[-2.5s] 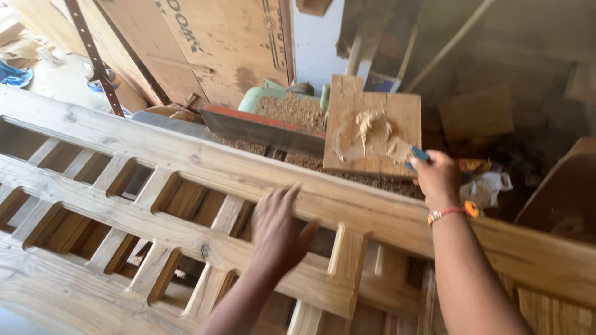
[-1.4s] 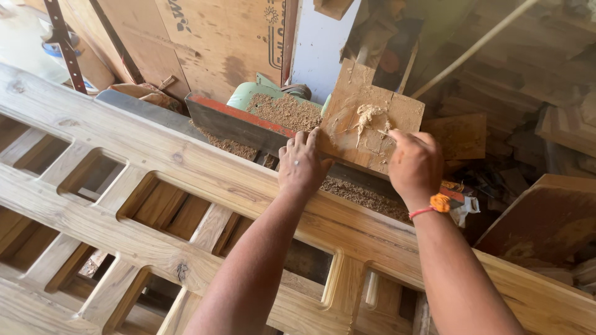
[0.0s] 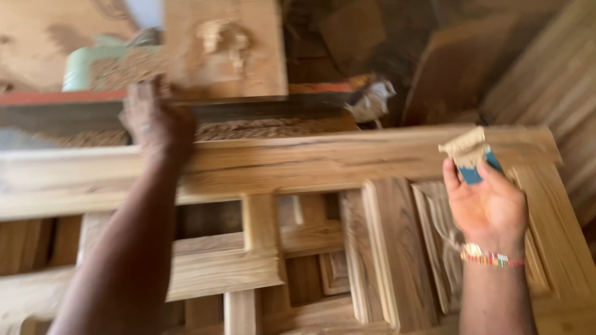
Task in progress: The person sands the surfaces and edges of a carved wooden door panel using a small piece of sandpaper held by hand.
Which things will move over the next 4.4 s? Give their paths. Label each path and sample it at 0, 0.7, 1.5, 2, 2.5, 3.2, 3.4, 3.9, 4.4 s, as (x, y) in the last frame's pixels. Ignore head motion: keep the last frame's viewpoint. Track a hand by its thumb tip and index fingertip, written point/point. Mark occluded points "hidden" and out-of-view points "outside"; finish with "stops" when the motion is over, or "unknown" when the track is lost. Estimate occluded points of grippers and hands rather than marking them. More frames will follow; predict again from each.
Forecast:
small blue putty scraper: (471, 156) outside outside outside (436, 334) outside outside outside outside
left hand: (174, 106)/(159, 75) (179, 280)/(168, 268) outside outside outside outside outside outside outside
right hand: (484, 159)/(481, 142) outside outside outside outside outside outside outside outside

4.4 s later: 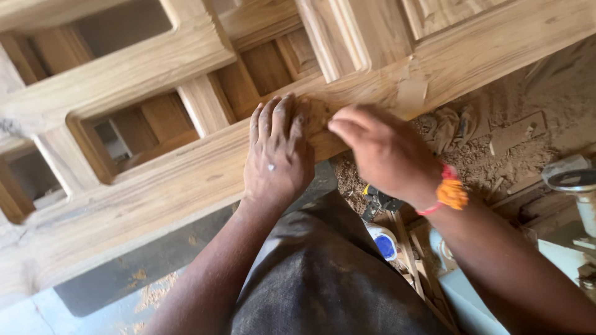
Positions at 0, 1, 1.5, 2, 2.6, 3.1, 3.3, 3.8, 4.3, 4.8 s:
small blue putty scraper: (332, 124) (417, 66) (420, 61) (359, 106) (411, 33) (375, 141) (420, 93) (369, 136) (432, 80) (434, 86)
left hand: (303, 142)/(298, 101) (298, 141)/(294, 105) (297, 142)/(292, 110) (288, 138)/(285, 106) (280, 144)/(280, 104) (281, 147)/(279, 113) (282, 146)/(280, 116) (288, 143)/(284, 116) (285, 145)/(283, 114) (285, 147)/(284, 118)
right hand: (354, 131)/(339, 125) (434, 84)/(416, 71) (444, 85)/(427, 66) (370, 113)/(356, 103) (419, 39)/(398, 32) (391, 150)/(373, 136) (434, 106)/(418, 86) (380, 144)/(366, 130) (440, 83)/(427, 69) (438, 91)/(422, 74)

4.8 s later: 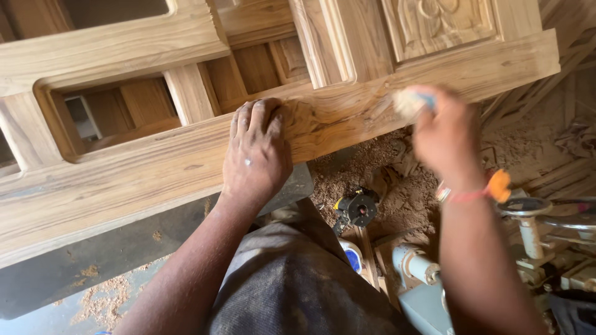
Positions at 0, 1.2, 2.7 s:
small blue putty scraper: (413, 101) (429, 95) (390, 151)
right hand: (415, 106)/(404, 90) (431, 102)/(421, 87) (393, 150)/(378, 145)

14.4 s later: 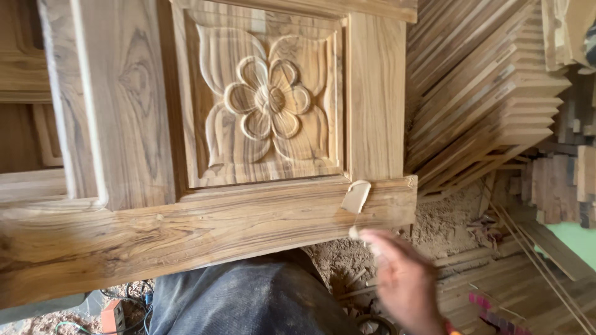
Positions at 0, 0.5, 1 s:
small blue putty scraper: (363, 236) (364, 191) (379, 181)
right hand: (378, 247)/(369, 228) (378, 203)/(367, 187) (392, 191)/(380, 176)

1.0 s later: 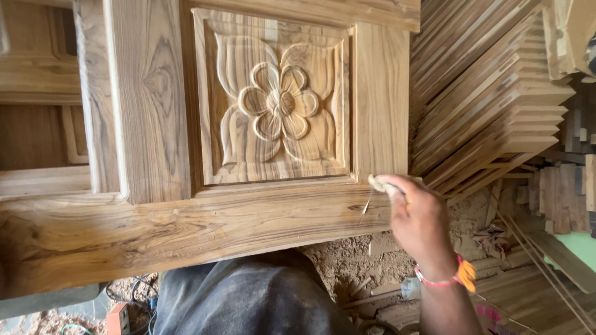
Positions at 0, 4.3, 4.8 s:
small blue putty scraper: (383, 185) (410, 23) (420, 28)
right hand: (395, 194)/(383, 180) (419, 32)/(406, 16) (443, 43)/(425, 23)

